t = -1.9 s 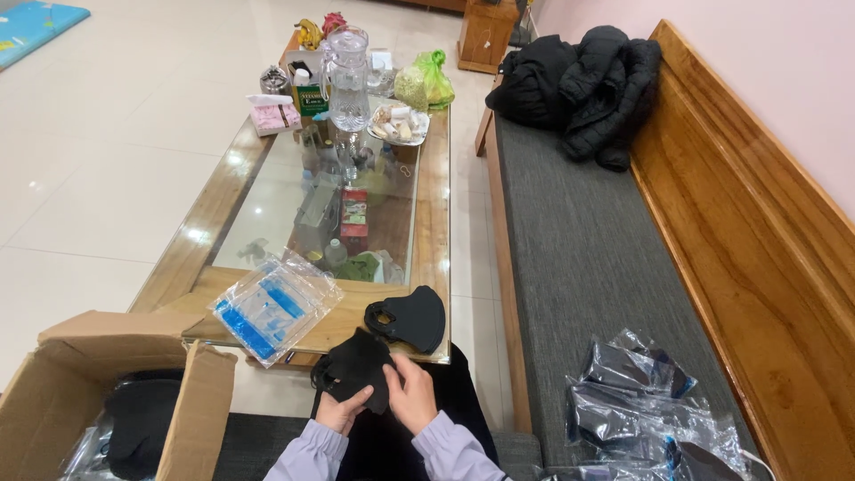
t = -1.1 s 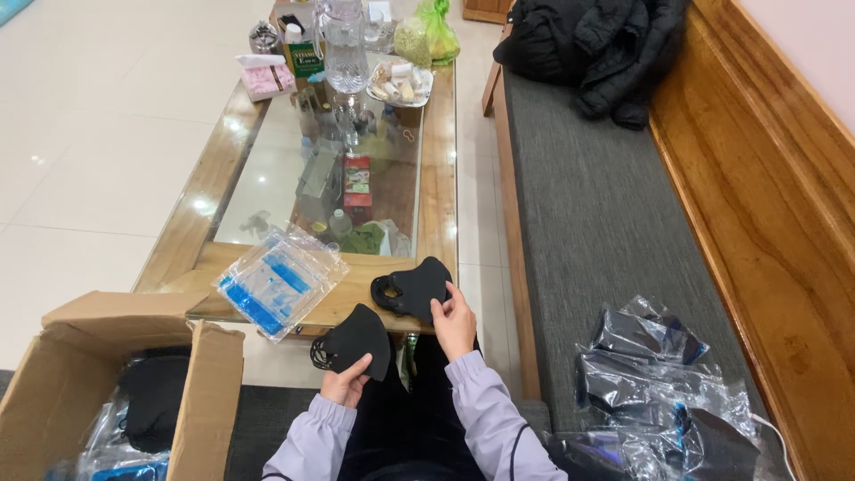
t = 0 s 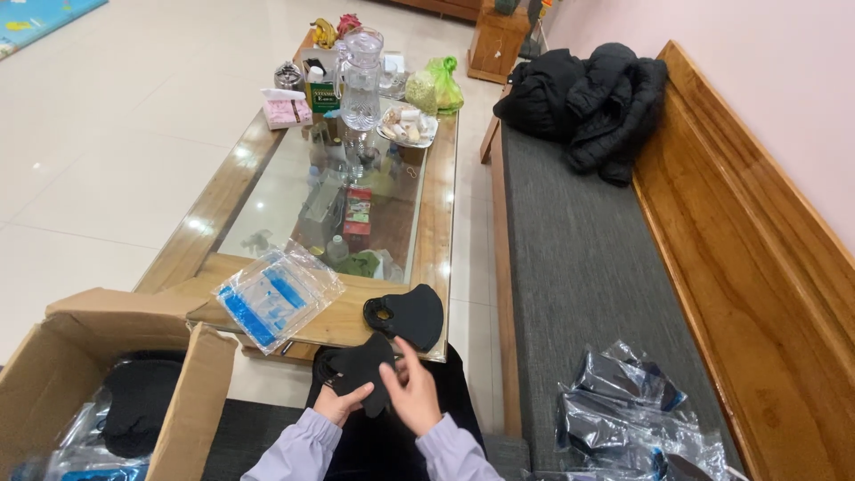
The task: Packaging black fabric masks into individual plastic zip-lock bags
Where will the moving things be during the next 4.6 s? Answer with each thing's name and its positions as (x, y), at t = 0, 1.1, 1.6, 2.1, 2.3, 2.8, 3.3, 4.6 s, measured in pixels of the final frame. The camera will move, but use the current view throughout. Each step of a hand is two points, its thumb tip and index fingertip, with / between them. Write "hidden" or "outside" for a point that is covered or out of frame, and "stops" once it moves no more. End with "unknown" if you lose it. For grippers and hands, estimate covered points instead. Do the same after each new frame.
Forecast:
bunch of black fabric masks: (358, 370) (370, 386) (368, 376) (372, 375) (369, 376) (364, 375) (358, 371) (366, 370)
left hand: (373, 385)/(367, 362) (386, 397)/(382, 379) (380, 391)/(377, 380) (390, 395)/(378, 384) (389, 394)/(379, 393) (377, 388)/(369, 373) (375, 384)/(364, 369) (378, 380)/(375, 368)
right hand: (383, 368)/(395, 338) (392, 378)/(392, 368) (387, 393)/(389, 379) (399, 388)/(396, 380) (399, 383)/(395, 375) (427, 320)/(429, 316) (429, 323)/(444, 308) (389, 372)/(391, 350)

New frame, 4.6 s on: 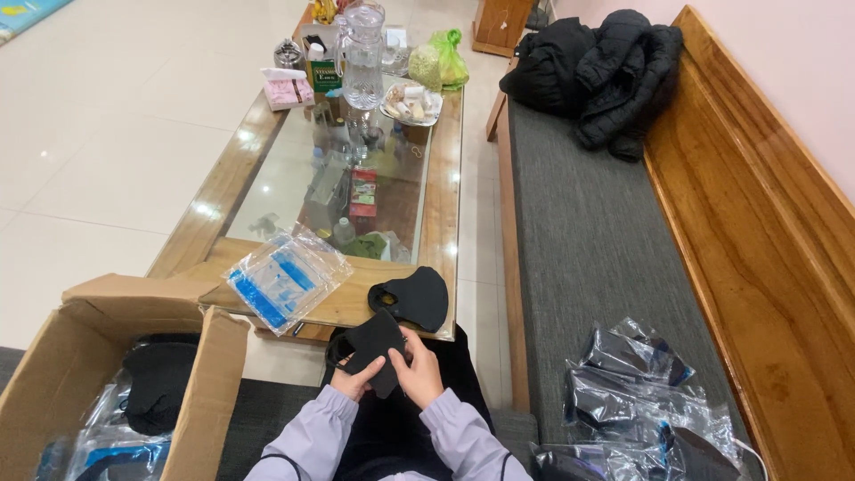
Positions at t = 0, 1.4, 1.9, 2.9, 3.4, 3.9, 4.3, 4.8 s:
right hand: (392, 351)/(394, 329) (392, 352)/(387, 346) (430, 308)/(439, 296) (433, 308)/(439, 289) (402, 324)/(413, 302) (394, 343)/(392, 317) (390, 344)/(393, 346) (383, 357)/(382, 349)

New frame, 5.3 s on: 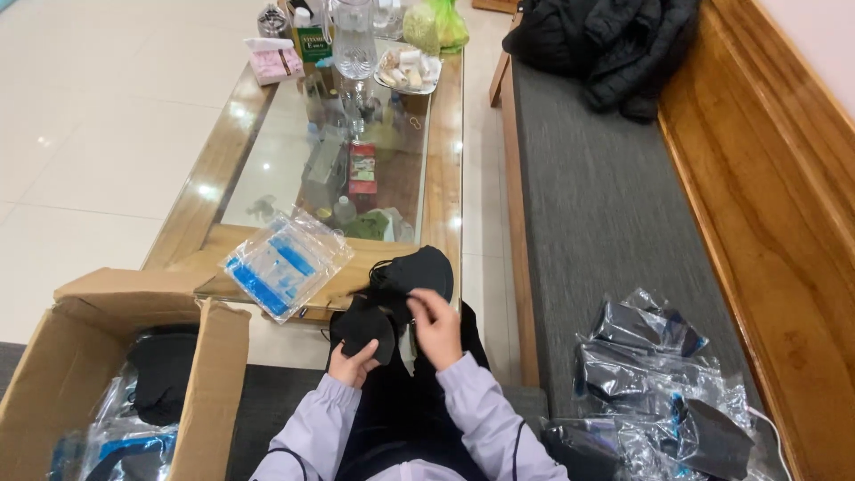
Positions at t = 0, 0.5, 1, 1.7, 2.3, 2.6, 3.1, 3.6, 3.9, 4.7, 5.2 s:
bunch of black fabric masks: (363, 330) (364, 330) (365, 326) (374, 325) (375, 326) (376, 324) (374, 327) (397, 280) (420, 274) hidden hidden
black fabric mask: (389, 302) (419, 274) (418, 273) (418, 272) (419, 273) (418, 274) (418, 274) hidden hidden hidden hidden
left hand: (382, 338)/(369, 332) (376, 343)/(368, 326) (374, 339)/(367, 323) (382, 339)/(374, 323) (383, 339)/(367, 325) (379, 338)/(351, 331) (384, 339)/(374, 326) (387, 344)/(371, 322) (385, 344)/(371, 321) (402, 295)/(390, 256) (415, 297)/(414, 252)
right hand: (410, 300)/(409, 291) (439, 282)/(446, 267) (439, 285)/(447, 264) (437, 283)/(438, 263) (437, 284)/(438, 264) (436, 285)/(434, 270) (393, 330)/(394, 328) (420, 285)/(422, 276) (443, 277)/(450, 266) (421, 290)/(444, 273) (425, 291)/(432, 271)

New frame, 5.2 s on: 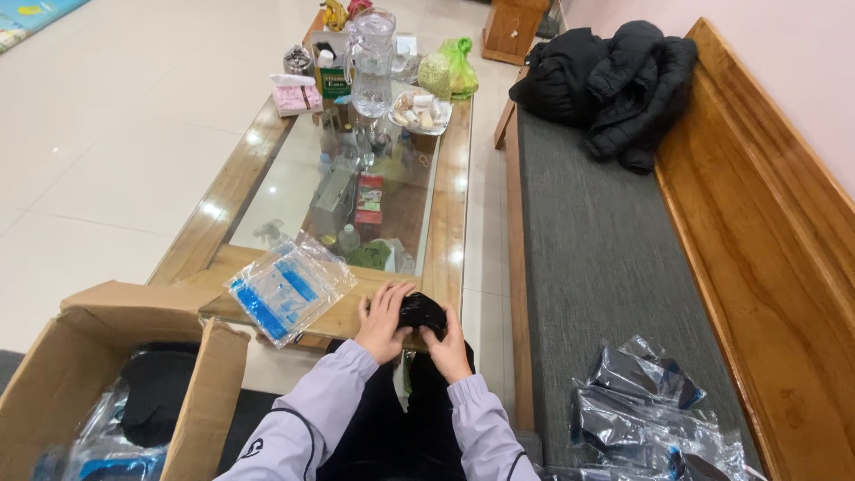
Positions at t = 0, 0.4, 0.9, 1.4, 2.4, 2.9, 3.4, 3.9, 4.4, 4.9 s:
stack of black fabric masks: (421, 315) (419, 308) (419, 309) (425, 314) (426, 325) (400, 350) (392, 361) (399, 354) (388, 353) (380, 332)
clear zip-lock bag with blue print: (290, 286) (290, 286) (290, 286) (290, 286) (290, 286) (290, 286) (290, 286) (290, 286) (303, 285) (323, 290)
stack of clear zip-lock bags: (290, 289) (290, 289) (290, 289) (290, 289) (290, 289) (290, 289) (290, 289) (290, 289) (300, 288) (321, 293)
left hand: (411, 331)/(414, 286) (410, 327)/(421, 284) (418, 331)/(427, 293) (417, 329)/(433, 293) (402, 345)/(429, 298) (396, 327)/(367, 310) (380, 328)/(396, 324) (379, 327)/(359, 305) (351, 322)/(335, 294) (355, 316)/(343, 307)
right hand: (422, 326)/(430, 306) (429, 326)/(438, 307) (435, 328)/(446, 304) (435, 328)/(440, 309) (436, 332)/(439, 311) (411, 354)/(411, 337) (404, 357)/(408, 330) (411, 354)/(414, 335) (410, 356)/(412, 337) (407, 336)/(417, 325)

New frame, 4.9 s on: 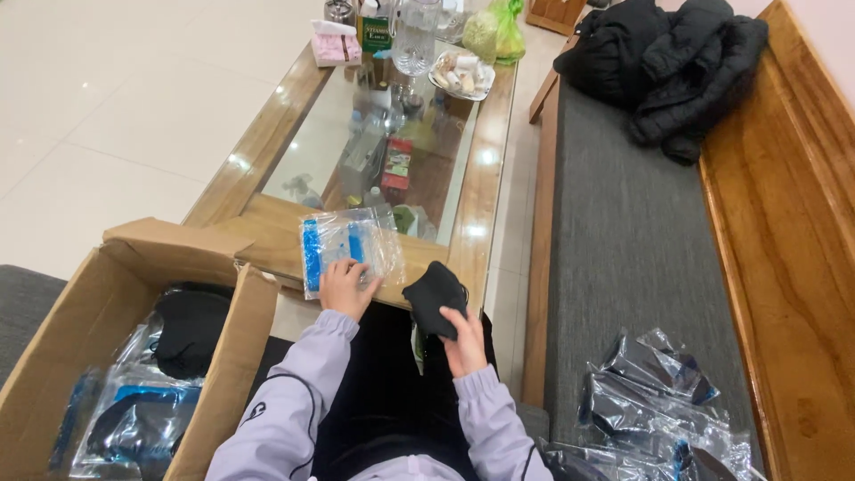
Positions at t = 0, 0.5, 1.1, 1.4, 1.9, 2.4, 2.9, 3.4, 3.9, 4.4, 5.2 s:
stack of black fabric masks: (436, 298) (406, 259) (403, 276) (405, 279) (411, 280) (405, 293) (392, 272) (384, 260) (410, 258) (462, 271) (432, 325)
clear zip-lock bag with blue print: (351, 250) (346, 250) (349, 255) (351, 253) (375, 240) (377, 254) (394, 266) (391, 259) (409, 254) (460, 266) (431, 325)
stack of clear zip-lock bags: (349, 253) (343, 253) (345, 256) (346, 254) (371, 239) (373, 250) (360, 256) (364, 255) (365, 242) (347, 240) (321, 224)
left hand: (380, 278)/(368, 269) (369, 267)/(365, 268) (373, 279)/(373, 274) (377, 277)/(378, 272) (395, 294)/(406, 281) (380, 274)/(355, 253) (399, 291)/(390, 275) (412, 303)/(398, 281) (366, 310)/(378, 275) (342, 301)/(346, 259) (359, 304)/(395, 283)
right hand: (435, 305)/(445, 294) (405, 265)/(416, 250) (406, 276)/(414, 265) (408, 280)/(413, 268) (404, 271)/(408, 261) (400, 278)/(407, 277) (412, 256)/(407, 256) (391, 269)/(394, 255) (424, 266)/(425, 261) (472, 283)/(470, 272) (451, 325)/(455, 291)

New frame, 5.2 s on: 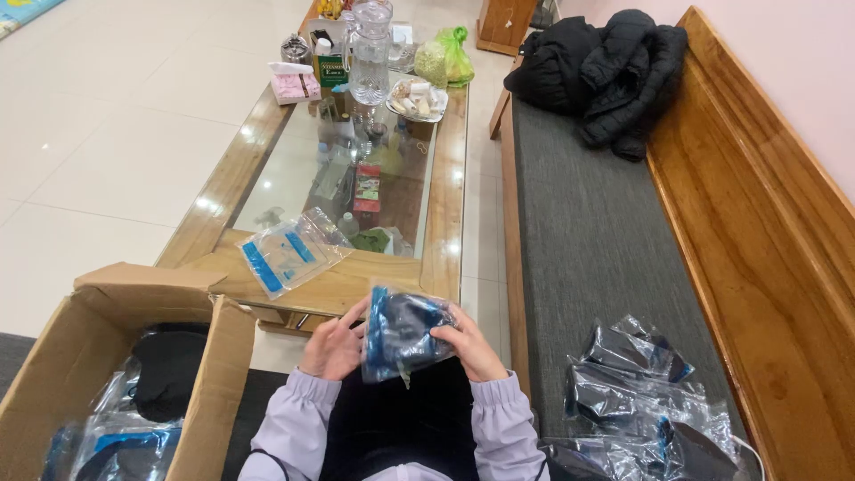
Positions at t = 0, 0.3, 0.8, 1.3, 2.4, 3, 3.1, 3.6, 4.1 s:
stack of black fabric masks: (406, 331) (398, 330) (410, 300) (417, 296) (697, 430) (673, 395) (673, 395) hidden hidden
clear zip-lock bag with blue print: (406, 333) (395, 334) (408, 300) (417, 296) (714, 436) (679, 398) (679, 398) hidden hidden
left hand: (335, 321)/(370, 299) (382, 328)/(378, 305) (390, 319)/(378, 265) (402, 305)/(402, 276) (374, 344)/(373, 334) (378, 351)/(380, 340) (383, 354)/(381, 341) (120, 381)/(103, 354) (182, 353)/(150, 353)
right hand: (426, 330)/(426, 298) (425, 318)/(453, 284) (419, 322)/(445, 265) (416, 312)/(441, 266) (707, 443)/(741, 466) (705, 418)/(763, 436) (666, 399)/(707, 397) (424, 377)/(418, 371) (434, 368)/(428, 363)

